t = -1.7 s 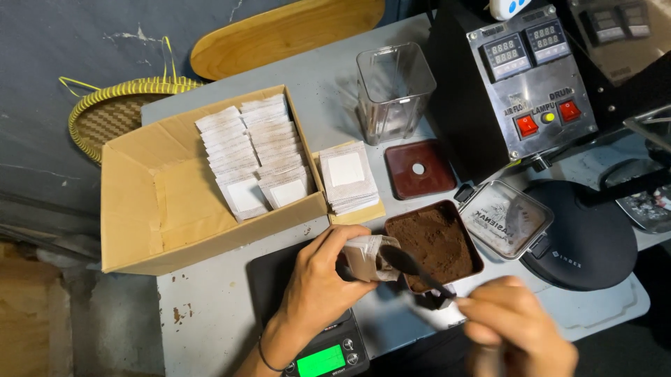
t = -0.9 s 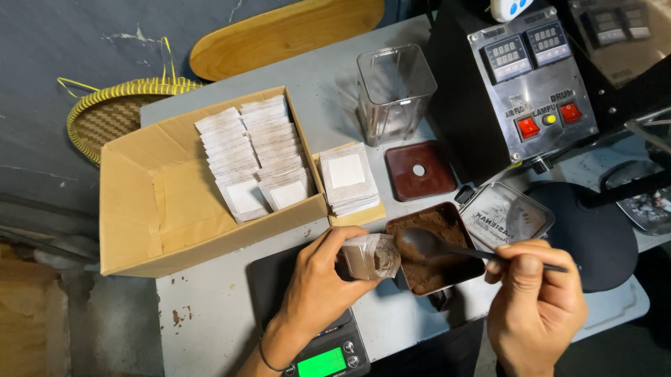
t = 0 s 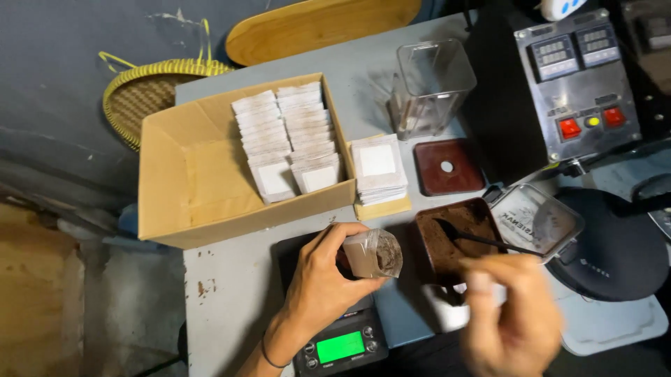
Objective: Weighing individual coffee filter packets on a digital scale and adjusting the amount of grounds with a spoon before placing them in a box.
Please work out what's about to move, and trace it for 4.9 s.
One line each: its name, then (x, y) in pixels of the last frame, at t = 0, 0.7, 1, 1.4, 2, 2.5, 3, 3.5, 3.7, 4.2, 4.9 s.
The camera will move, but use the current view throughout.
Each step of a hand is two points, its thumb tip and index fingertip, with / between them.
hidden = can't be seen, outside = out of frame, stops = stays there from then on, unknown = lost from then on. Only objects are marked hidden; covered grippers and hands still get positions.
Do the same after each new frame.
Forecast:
white coffee filter packet: (372, 254) (329, 263) (321, 264) (320, 267) (320, 267) (325, 264) (353, 257) (384, 249) (395, 247) (406, 245) (408, 248)
black long-handled spoon: (482, 240) (482, 240) (482, 240) (482, 240) (482, 240) (482, 240) (482, 240) (482, 240) (482, 240) (491, 256) (447, 272)
left hand: (385, 276)/(367, 236) (322, 288)/(311, 266) (310, 286)/(303, 275) (279, 282)/(274, 267) (256, 278)/(258, 268) (300, 271)/(296, 258) (351, 296)/(335, 236) (390, 278)/(381, 224) (402, 272)/(397, 223) (410, 261)/(412, 221) (395, 252)/(408, 219)
right hand: (481, 273)/(467, 269) (339, 264)/(347, 232) (338, 265)/(349, 231) (356, 248)/(362, 246) (375, 242)/(371, 245) (369, 244)/(371, 241) (367, 255)/(374, 232) (459, 281)/(478, 269) (532, 257)/(612, 254) (500, 275)/(500, 260) (452, 284)/(449, 274)

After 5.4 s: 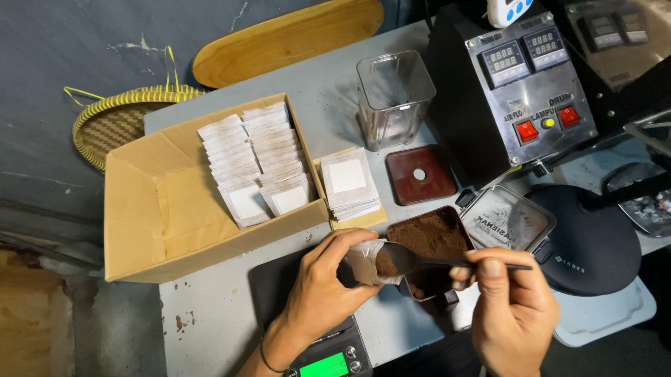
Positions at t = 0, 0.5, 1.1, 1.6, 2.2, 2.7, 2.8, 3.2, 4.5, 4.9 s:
white coffee filter packet: (374, 263) (368, 258) (344, 271) (304, 292) (291, 294) (287, 296) (287, 296) (287, 296) (302, 289) (306, 287)
left hand: (379, 279)/(374, 236) (376, 278)/(367, 236) (355, 293)/(338, 248) (306, 317)/(296, 257) (281, 319)/(275, 304) (243, 311)/(243, 298) (239, 310)/(239, 297) (240, 307)/(239, 295) (286, 301)/(281, 292) (296, 296)/(289, 280)
right hand: (490, 259)/(475, 259) (475, 262)/(464, 259) (507, 265)/(533, 262) (315, 292)/(320, 249) (311, 287)/(319, 256) (342, 262)/(347, 271) (347, 259)/(349, 269) (351, 257)/(349, 263) (342, 264)/(347, 255) (334, 281)/(343, 257)

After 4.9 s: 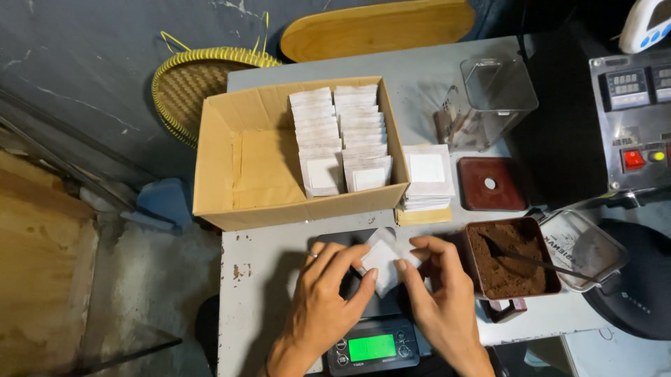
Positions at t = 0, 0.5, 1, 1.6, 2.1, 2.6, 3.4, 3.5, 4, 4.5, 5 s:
white coffee filter packet: (385, 262) (355, 258) (329, 236) (314, 209) (328, 222) (348, 247) (360, 268) (361, 266) (363, 269) stops
left hand: (370, 268)/(368, 252) (353, 265)/(349, 264) (326, 247)/(320, 249) (307, 211)/(313, 212) (325, 232)/(328, 227) (346, 263)/(349, 252) (350, 285)/(349, 283) (344, 279)/(349, 276) (340, 267)/(331, 247) (316, 264)/(314, 254) (292, 265)/(289, 256)
right hand: (402, 264)/(413, 244) (368, 278)/(378, 246) (340, 231)/(360, 243) (322, 209)/(341, 223) (335, 229)/(339, 232) (353, 253)/(366, 261) (366, 261)/(382, 274) (368, 264)/(377, 273) (383, 273)/(392, 287) (389, 273)/(404, 283) (426, 252)/(416, 263)

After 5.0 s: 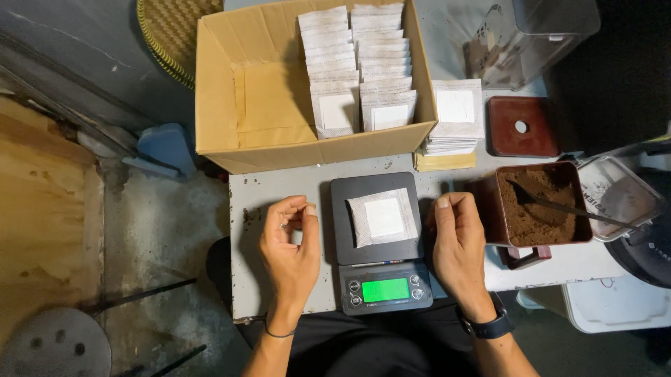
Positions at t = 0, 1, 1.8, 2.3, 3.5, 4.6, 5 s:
white coffee filter packet: (383, 217) (383, 217) (383, 217) (406, 236) (449, 210) (458, 208) (448, 216)
black long-handled spoon: (569, 209) (569, 209) (569, 209) (569, 209) (580, 210) (544, 232) (574, 204)
left hand: (306, 211)/(302, 201) (350, 214)/(349, 198) (363, 219)/(359, 201) (410, 265)/(401, 205) (478, 238)/(460, 187) (487, 234)/(472, 184) (461, 238)/(467, 190)
right hand: (448, 199)/(436, 211) (440, 202)/(432, 206) (433, 206)/(429, 206) (430, 213)/(436, 194) (617, 223)/(599, 216) (572, 269)/(553, 251) (638, 216)/(608, 214)

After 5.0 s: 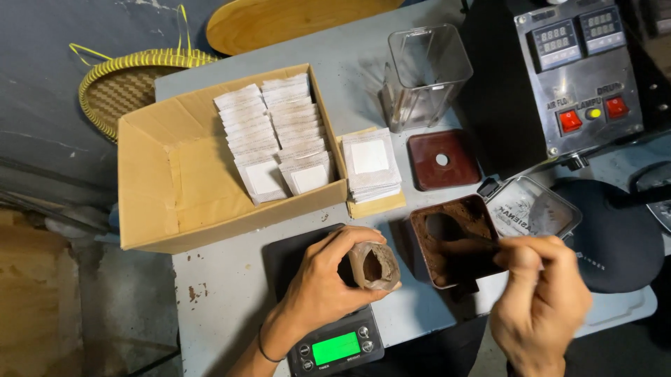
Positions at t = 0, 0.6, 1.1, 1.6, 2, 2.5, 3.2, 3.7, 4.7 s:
white coffee filter packet: (374, 266) (330, 296) (304, 296) (302, 274) (304, 276) (304, 275) (304, 275) (337, 268) (381, 260)
left hand: (386, 288)/(380, 242) (360, 301)/(339, 265) (317, 292)/(304, 261) (305, 293)/(287, 246) (307, 300)/(293, 278) (248, 278)/(247, 275) (257, 280)/(253, 273) (320, 285)/(313, 268) (386, 280)/(386, 231)
right hand: (530, 246)/(509, 245) (483, 266)/(480, 262) (329, 299)/(318, 282) (319, 273)/(323, 244) (325, 271)/(333, 245) (371, 241)/(365, 238) (367, 242)/(365, 238) (361, 253)/(363, 239) (494, 243)/(483, 236)

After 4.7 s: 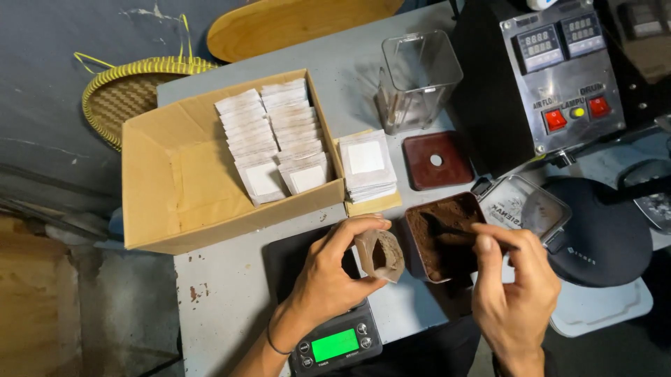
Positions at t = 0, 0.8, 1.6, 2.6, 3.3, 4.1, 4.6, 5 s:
white coffee filter packet: (380, 254) (395, 256) (381, 250) (317, 272) (308, 271) (308, 271) (338, 271) (301, 281)
black long-handled spoon: (464, 234) (432, 277) (498, 250) (466, 235) stops
left hand: (384, 274)/(384, 226) (400, 264)/(397, 227) (382, 264)/(383, 224) (320, 296)/(314, 238) (258, 280)/(255, 270) (265, 279)/(260, 267) (325, 276)/(318, 264) (332, 298)/(321, 254)
right hand: (488, 236)/(477, 230) (437, 300)/(436, 285) (538, 257)/(522, 256) (332, 271)/(337, 233) (361, 242)/(366, 255) (370, 242)/(365, 241) (358, 250)/(365, 238) (314, 282)/(308, 259)

